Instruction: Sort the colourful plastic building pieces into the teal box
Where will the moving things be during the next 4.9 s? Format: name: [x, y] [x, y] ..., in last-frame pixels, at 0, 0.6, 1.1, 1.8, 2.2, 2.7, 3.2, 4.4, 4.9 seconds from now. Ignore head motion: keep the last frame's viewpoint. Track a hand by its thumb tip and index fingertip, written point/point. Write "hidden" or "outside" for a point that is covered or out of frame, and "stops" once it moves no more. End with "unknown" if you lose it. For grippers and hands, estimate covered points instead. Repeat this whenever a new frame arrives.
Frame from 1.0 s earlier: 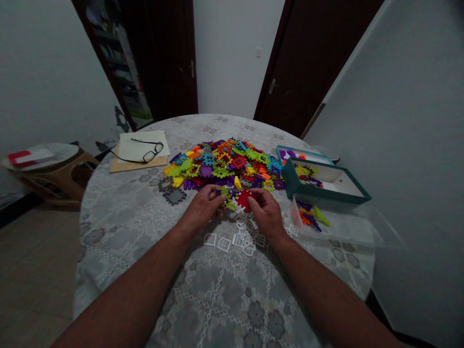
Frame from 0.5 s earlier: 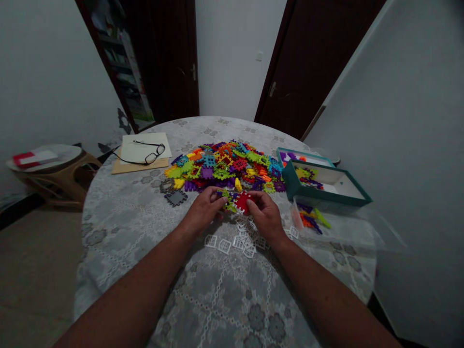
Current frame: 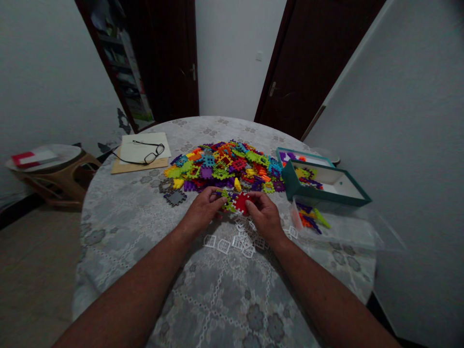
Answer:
red square building piece: [242, 203] [242, 203] [248, 195] [319, 182] stops
lime green triangular piece: [228, 203] [228, 204] [227, 200] [228, 204] [229, 204] [234, 206] [241, 214] [369, 229] [369, 229]
purple triangular piece: [232, 196] [231, 196] [230, 196] [233, 203] [233, 203] [238, 205] [248, 217] [345, 230] [345, 230]
left hand: [228, 198]/[224, 194] [230, 201]/[227, 192] [231, 195]/[226, 192] [231, 200]/[227, 195] [231, 200]/[227, 196] [236, 202]/[232, 197] [247, 219]/[244, 210] [232, 258]/[228, 220] [230, 214]/[228, 204]
right hand: [246, 201]/[247, 197] [248, 202]/[246, 197] [252, 196]/[251, 189] [327, 180]/[321, 171] [310, 183]/[303, 183] [293, 196]/[288, 193] [248, 227]/[245, 211] [252, 249]/[257, 225] [241, 218]/[234, 206]

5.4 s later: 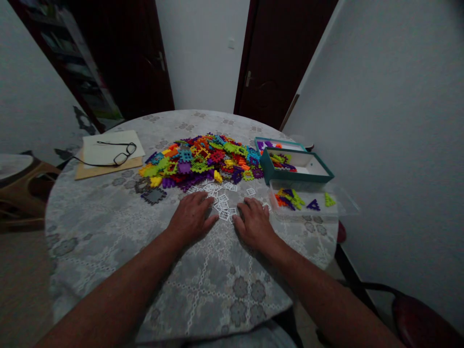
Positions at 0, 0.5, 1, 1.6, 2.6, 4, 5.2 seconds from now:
lime green triangular piece: [329, 200] [329, 200] [329, 200] [324, 196] [284, 196] [290, 199] [290, 199]
left hand: [215, 215]/[215, 201] [207, 209]/[209, 201] [208, 207]/[207, 200] [207, 207]/[206, 200] [207, 207]/[207, 200] [201, 200]/[204, 198] [226, 197]/[226, 200]
right hand: [236, 216]/[236, 207] [247, 216]/[242, 205] [259, 208]/[247, 197] [321, 200]/[325, 199] [292, 191]/[287, 189] [231, 219]/[232, 214] [235, 199]/[235, 200]

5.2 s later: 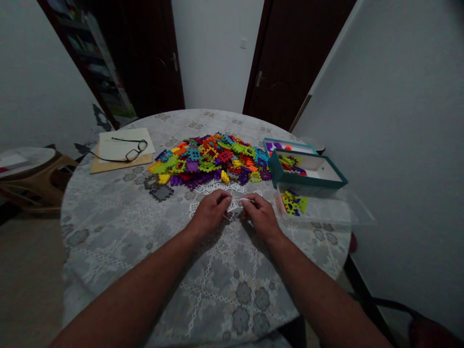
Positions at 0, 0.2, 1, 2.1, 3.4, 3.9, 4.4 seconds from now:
stack of white square frames: [235, 205] [234, 205] [233, 204] [220, 199] [221, 202] [220, 200] [225, 205]
left hand: [233, 198]/[233, 202] [232, 202]/[231, 206] [234, 209]/[227, 207] [223, 200]/[221, 193] [224, 209]/[226, 195] [221, 206]/[221, 193] [224, 210]/[228, 200]
right hand: [242, 201]/[242, 202] [239, 203]/[240, 202] [238, 205]/[237, 200] [255, 206]/[247, 199] [241, 204]/[237, 196] stops

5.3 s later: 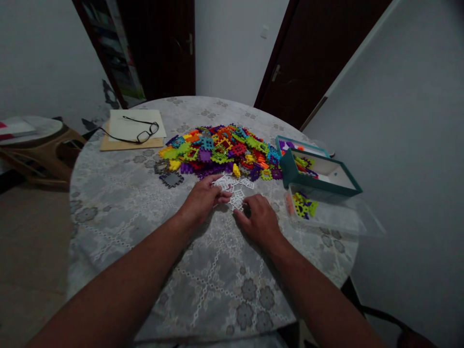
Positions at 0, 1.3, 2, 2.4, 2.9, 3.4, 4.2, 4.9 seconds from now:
stack of white square frames: [221, 184] [236, 198] [239, 200] [245, 197] [278, 203] [364, 207] [360, 219] [360, 219]
bunch of white square frames: hidden hidden hidden hidden [248, 192] [248, 192] [248, 192] [232, 196]
left hand: [224, 188]/[224, 175] [240, 204]/[241, 194] [238, 204]/[240, 196] [248, 205]/[242, 185] [251, 204]/[243, 192] [217, 176]/[213, 176] [215, 179]/[212, 178] [215, 192]/[215, 184]
right hand: [239, 209]/[243, 204] [239, 207]/[241, 216] [245, 204]/[244, 200] [241, 208]/[242, 200] [272, 210]/[271, 203] [364, 213]/[359, 206] [375, 212]/[367, 206] [246, 205]/[243, 198]

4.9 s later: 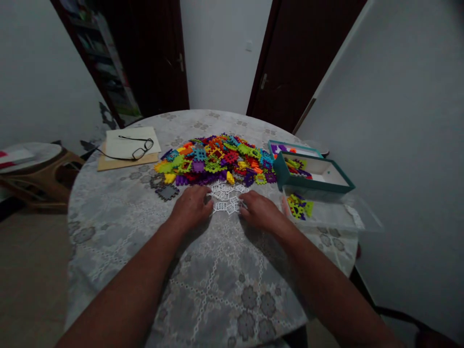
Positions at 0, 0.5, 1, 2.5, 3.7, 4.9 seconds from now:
left hand: [210, 201]/[210, 193] [221, 214]/[217, 205] [220, 213]/[223, 203] [223, 203]/[228, 194] [229, 203]/[233, 204] [226, 206]/[228, 199]
right hand: [242, 211]/[239, 205] [240, 210]/[242, 213] [240, 211]/[235, 211] [239, 203]/[240, 210] [231, 206]/[231, 214] [243, 196]/[243, 200]

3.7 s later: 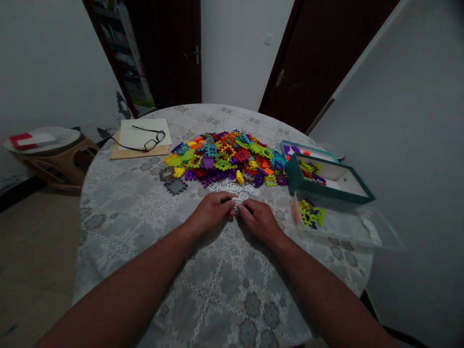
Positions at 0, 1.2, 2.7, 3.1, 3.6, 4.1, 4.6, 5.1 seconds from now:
left hand: [238, 204]/[241, 204] [234, 206]/[237, 199] [235, 206]/[237, 200] [237, 205]/[238, 202] [234, 206]/[232, 202] [235, 205]/[229, 202] [237, 208]/[231, 206] [239, 207]/[235, 201]
right hand: [240, 207]/[238, 214] [253, 197]/[252, 201] [249, 206]/[244, 202] [241, 204]/[242, 207] [244, 202]/[247, 206] [247, 202]/[249, 205] [238, 208]/[239, 210] [237, 211]/[237, 210]

